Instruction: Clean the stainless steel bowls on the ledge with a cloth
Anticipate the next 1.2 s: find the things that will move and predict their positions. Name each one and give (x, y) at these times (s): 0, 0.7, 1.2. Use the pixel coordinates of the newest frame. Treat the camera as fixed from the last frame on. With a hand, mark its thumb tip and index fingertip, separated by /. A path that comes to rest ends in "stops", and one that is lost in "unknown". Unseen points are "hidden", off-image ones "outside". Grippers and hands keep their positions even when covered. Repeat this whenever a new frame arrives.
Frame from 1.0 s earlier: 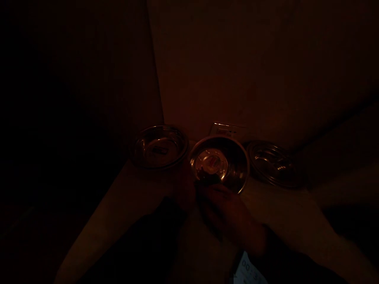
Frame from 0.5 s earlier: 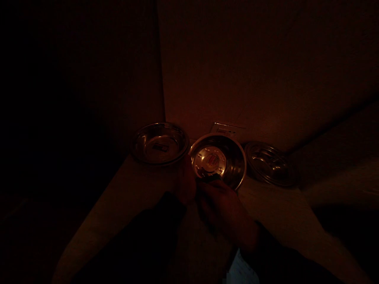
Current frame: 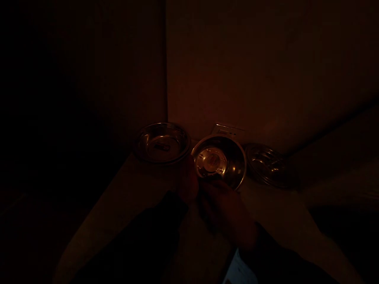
dark cloth: (207, 189) (210, 190) (225, 182)
right hand: (203, 195)/(196, 190) (204, 198)/(196, 189) (216, 203)/(208, 196)

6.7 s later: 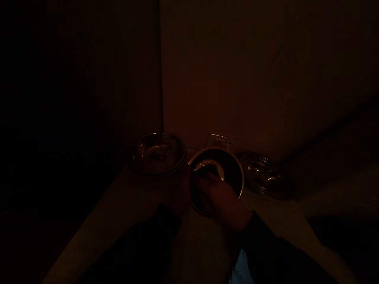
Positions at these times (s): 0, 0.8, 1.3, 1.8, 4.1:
dark cloth: (204, 176) (207, 194) (212, 197) (211, 192) (211, 183)
left hand: (186, 165)/(196, 166) (189, 167)/(200, 170) (191, 165)/(205, 169) (185, 165)/(194, 167) (184, 162)/(200, 166)
right hand: (201, 191)/(192, 185) (206, 202)/(195, 195) (219, 216)/(201, 197) (215, 218)/(198, 199) (210, 204)/(200, 188)

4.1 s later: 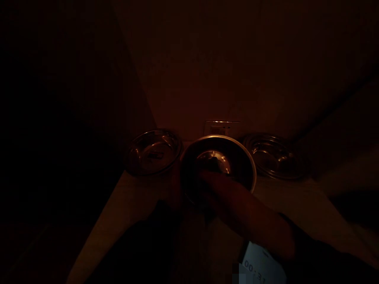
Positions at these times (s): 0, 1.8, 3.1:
dark cloth: (206, 175) (210, 184) (218, 187)
right hand: (207, 198)/(194, 182) (207, 215)/(188, 200) (221, 213)/(200, 206)

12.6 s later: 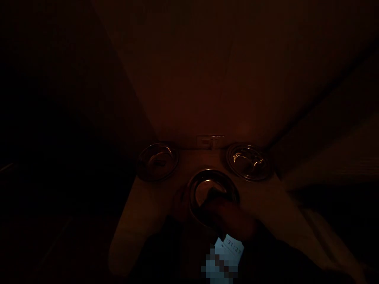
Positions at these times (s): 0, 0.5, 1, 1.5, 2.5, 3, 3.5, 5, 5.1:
dark cloth: (212, 204) (211, 200) (205, 195) (204, 197) (207, 202) (206, 192) (204, 198) (203, 198) (203, 194)
right hand: (212, 214)/(203, 212) (208, 209)/(199, 210) (199, 193)/(195, 186) (207, 205)/(194, 193) (207, 207)/(196, 200) (202, 194)/(198, 183) (202, 206)/(194, 201) (199, 201)/(192, 201) (194, 197)/(188, 195)

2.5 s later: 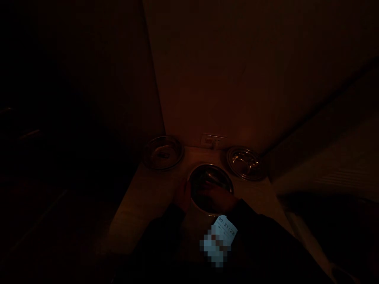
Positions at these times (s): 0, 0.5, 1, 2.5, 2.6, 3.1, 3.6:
dark cloth: (205, 195) (205, 187) (203, 191) (202, 191) (203, 188) (202, 206) (205, 206)
right hand: (205, 200)/(195, 193) (201, 188)/(198, 177) (201, 198)/(193, 193) (198, 193)/(192, 193) (194, 189)/(188, 187) (197, 210)/(191, 197) (204, 216)/(194, 203)

